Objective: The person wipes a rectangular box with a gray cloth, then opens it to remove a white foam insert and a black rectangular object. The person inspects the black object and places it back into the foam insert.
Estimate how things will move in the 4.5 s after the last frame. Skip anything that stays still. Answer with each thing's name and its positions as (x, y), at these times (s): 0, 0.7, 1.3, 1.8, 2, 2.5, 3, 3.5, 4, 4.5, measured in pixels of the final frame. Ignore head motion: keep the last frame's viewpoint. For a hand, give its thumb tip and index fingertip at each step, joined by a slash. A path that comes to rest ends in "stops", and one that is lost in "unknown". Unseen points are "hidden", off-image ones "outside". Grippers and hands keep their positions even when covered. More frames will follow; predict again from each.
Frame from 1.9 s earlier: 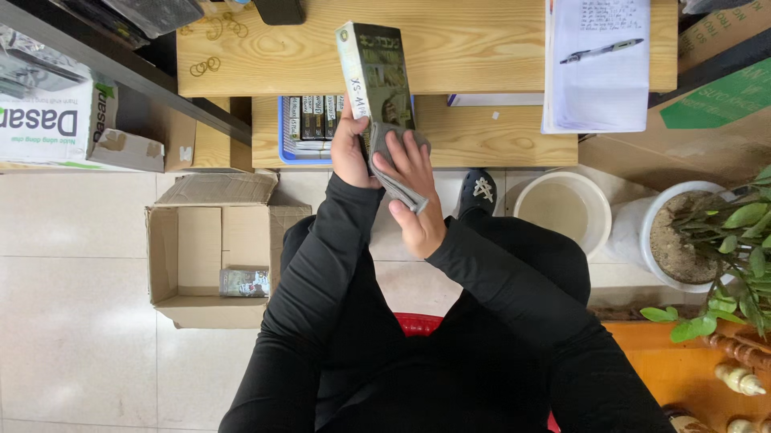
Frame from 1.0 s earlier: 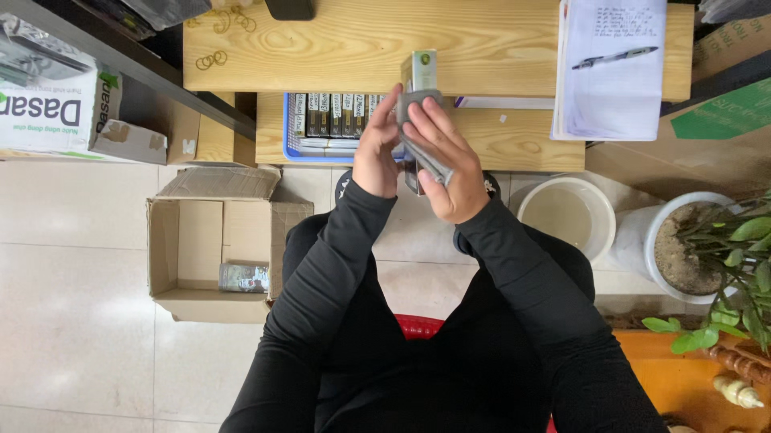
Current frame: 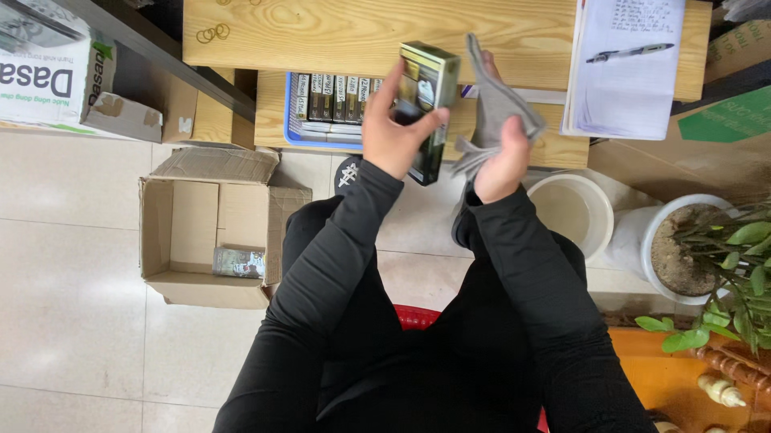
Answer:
dark printed rectangular box: (426, 111) (363, 96) (358, 96) (426, 113) (403, 86) (356, 97) (397, 111) (429, 91) (357, 84) (444, 138)
gray cloth: (494, 111) (387, 159) (446, 167) (459, 99) (416, 126) (395, 158) (497, 124) (434, 121) (447, 158) (520, 111)
left hand: (445, 119)/(400, 68) (351, 70)/(352, 54) (347, 68)/(310, 53) (422, 134)/(403, 78) (392, 92)/(375, 67) (326, 65)/(357, 80) (365, 76)/(407, 74) (394, 85)/(433, 84) (301, 56)/(359, 41) (413, 101)/(439, 100)
right hand: (515, 124)/(487, 68) (393, 202)/(373, 170) (467, 159)/(470, 138) (455, 140)/(450, 87) (412, 170)/(403, 126) (401, 206)/(382, 175) (526, 121)/(519, 110) (412, 177)/(398, 131) (479, 159)/(472, 149) (509, 157)/(519, 90)

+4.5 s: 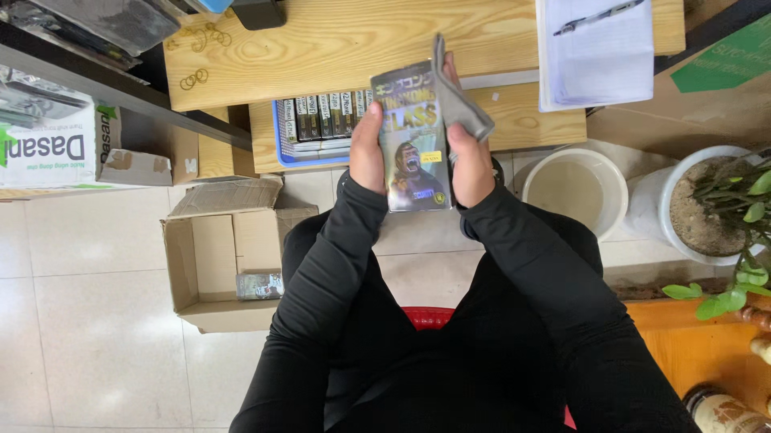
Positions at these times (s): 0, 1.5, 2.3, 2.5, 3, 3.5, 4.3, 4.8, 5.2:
dark printed rectangular box: (412, 138) (322, 98) (331, 105) (383, 123) (375, 102) (344, 112) (339, 104) (367, 124) (401, 160)
gray cloth: (458, 102) (412, 165) (433, 159) (477, 108) (385, 148) (437, 132) (366, 181) (430, 146) (415, 108)
left hand: (374, 108)/(401, 102) (272, 101)/(288, 78) (310, 96)/(300, 86) (356, 110)/(357, 110) (337, 98)/(371, 85) (305, 79)/(317, 68) (285, 96)/(310, 76) (329, 109)/(338, 65) (385, 130)/(412, 108)
right hand: (458, 148)/(452, 83) (423, 159)/(392, 133) (466, 138)/(479, 129) (502, 104)/(499, 96) (370, 205)/(349, 162) (463, 126)/(454, 102) (363, 232)/(336, 193) (447, 162)/(416, 104) (409, 145)/(409, 86)

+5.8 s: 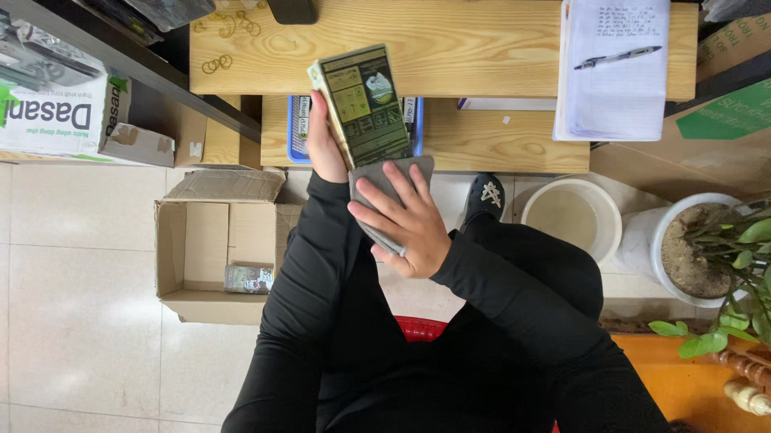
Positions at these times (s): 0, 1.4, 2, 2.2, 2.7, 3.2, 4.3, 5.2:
dark printed rectangular box: (366, 113) (446, 158) (404, 124) (418, 143) (389, 110) (412, 135) (410, 159) (388, 124)
gray cloth: (388, 195) (497, 135) (456, 172) (472, 145) (467, 167) (446, 129) (425, 132) (463, 163)
left hand: (310, 101)/(333, 77) (465, 211)/(451, 136) (435, 158)/(410, 105) (450, 172)/(441, 122) (419, 141)/(393, 89) (443, 154)/(427, 113) (383, 114)/(419, 102) (344, 117)/(331, 121)
right hand: (371, 255)/(347, 211) (516, 155)/(489, 114) (467, 195)/(437, 147) (486, 155)/(455, 114) (506, 159)/(451, 132) (445, 156)/(435, 113) (412, 187)/(398, 134) (477, 150)/(469, 116)

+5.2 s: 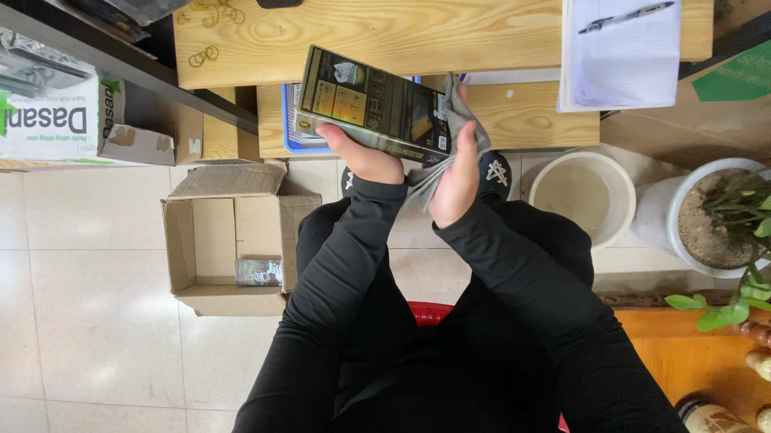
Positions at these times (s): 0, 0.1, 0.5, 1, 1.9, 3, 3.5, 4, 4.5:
dark printed rectangular box: (376, 106) (377, 103) (372, 104) (361, 100) (356, 104) (339, 99) (378, 113) (347, 100) (329, 89)
gray cloth: (458, 142) (460, 144) (465, 144) (466, 129) (402, 124) (445, 124) (454, 126) (436, 156) (486, 117)
left hand: (327, 102)/(318, 107) (327, 105)/(318, 108) (317, 107)/(309, 115) (314, 94)/(320, 104) (305, 71)/(332, 89) (270, 85)/(293, 86) (333, 155)/(325, 112) (325, 142)/(301, 112) (320, 107)/(268, 60)
right hand: (471, 127)/(462, 91) (470, 133)/(466, 92) (467, 138)/(465, 96) (483, 141)/(479, 117) (401, 175)/(389, 119) (476, 125)/(474, 115) (486, 120)/(461, 99) (452, 153)/(438, 133) (528, 97)/(501, 86)

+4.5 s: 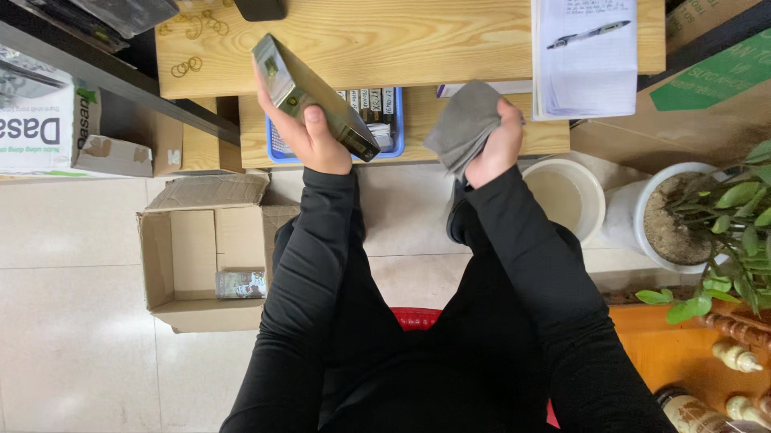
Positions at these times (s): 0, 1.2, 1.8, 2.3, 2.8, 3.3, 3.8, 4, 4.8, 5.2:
dark printed rectangular box: (316, 99) (351, 105) (352, 108) (356, 97) (408, 102) (423, 118) (430, 118) (434, 117) (401, 96) (423, 90)
gray cloth: (465, 125) (458, 55) (476, 46) stops
left hand: (308, 115)/(256, 70) (348, 112)/(311, 66) (328, 83)/(330, 68) (342, 81)/(347, 76) (432, 152)/(385, 66) (419, 147)/(414, 84) (438, 161)/(414, 84) (446, 164)/(428, 104) (422, 118)/(370, 66) (444, 139)/(372, 66)
right hand: (503, 106)/(478, 97) (484, 62)/(490, 43) (399, 131)/(393, 103) (399, 157)/(395, 130) (448, 118)/(444, 89) (447, 127)/(453, 90) (474, 101)/(479, 64) (473, 100)/(470, 75) (417, 141)/(430, 134) (448, 112)/(460, 112)

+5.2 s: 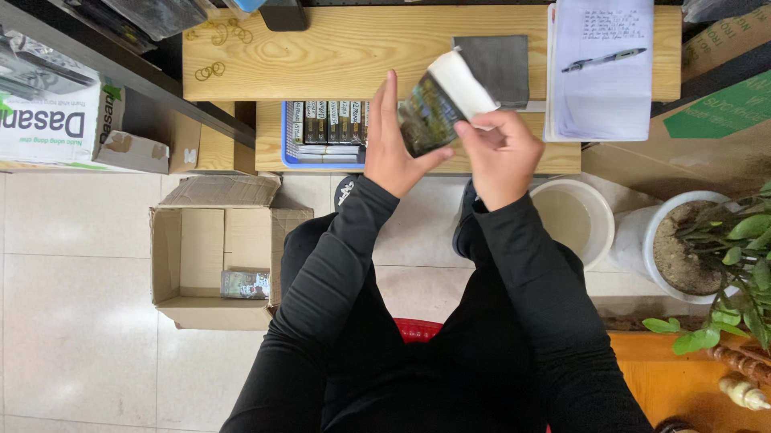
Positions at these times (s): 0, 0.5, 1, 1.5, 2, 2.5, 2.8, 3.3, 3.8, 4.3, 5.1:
dark printed rectangular box: (438, 106) (430, 96) (447, 96) (355, 73) (341, 63) (342, 59) stops
white foam insert: hidden hidden hidden (505, 87) (509, 86) (494, 94) (469, 119) (406, 59) (410, 52) (422, 53) (427, 80)
left hand: (456, 154)/(390, 80) (392, 109)/(378, 91) (442, 94)/(417, 58) (311, 68)/(308, 74) (323, 93)/(322, 112) (326, 86)/(330, 117) (456, 174)/(449, 95) (432, 91)/(394, 54) (439, 72)/(389, 40) (432, 81)/(398, 39) (418, 88)/(401, 67)
right hand: (462, 129)/(474, 129) (501, 105)/(524, 86) (497, 102)/(472, 91) (534, 94)/(539, 82) (539, 91)/(546, 93) (523, 97)/(530, 94) (481, 116)/(491, 111) (465, 91)/(477, 67) (451, 100)/(447, 63) (436, 75)/(434, 54) (435, 115)/(442, 103)

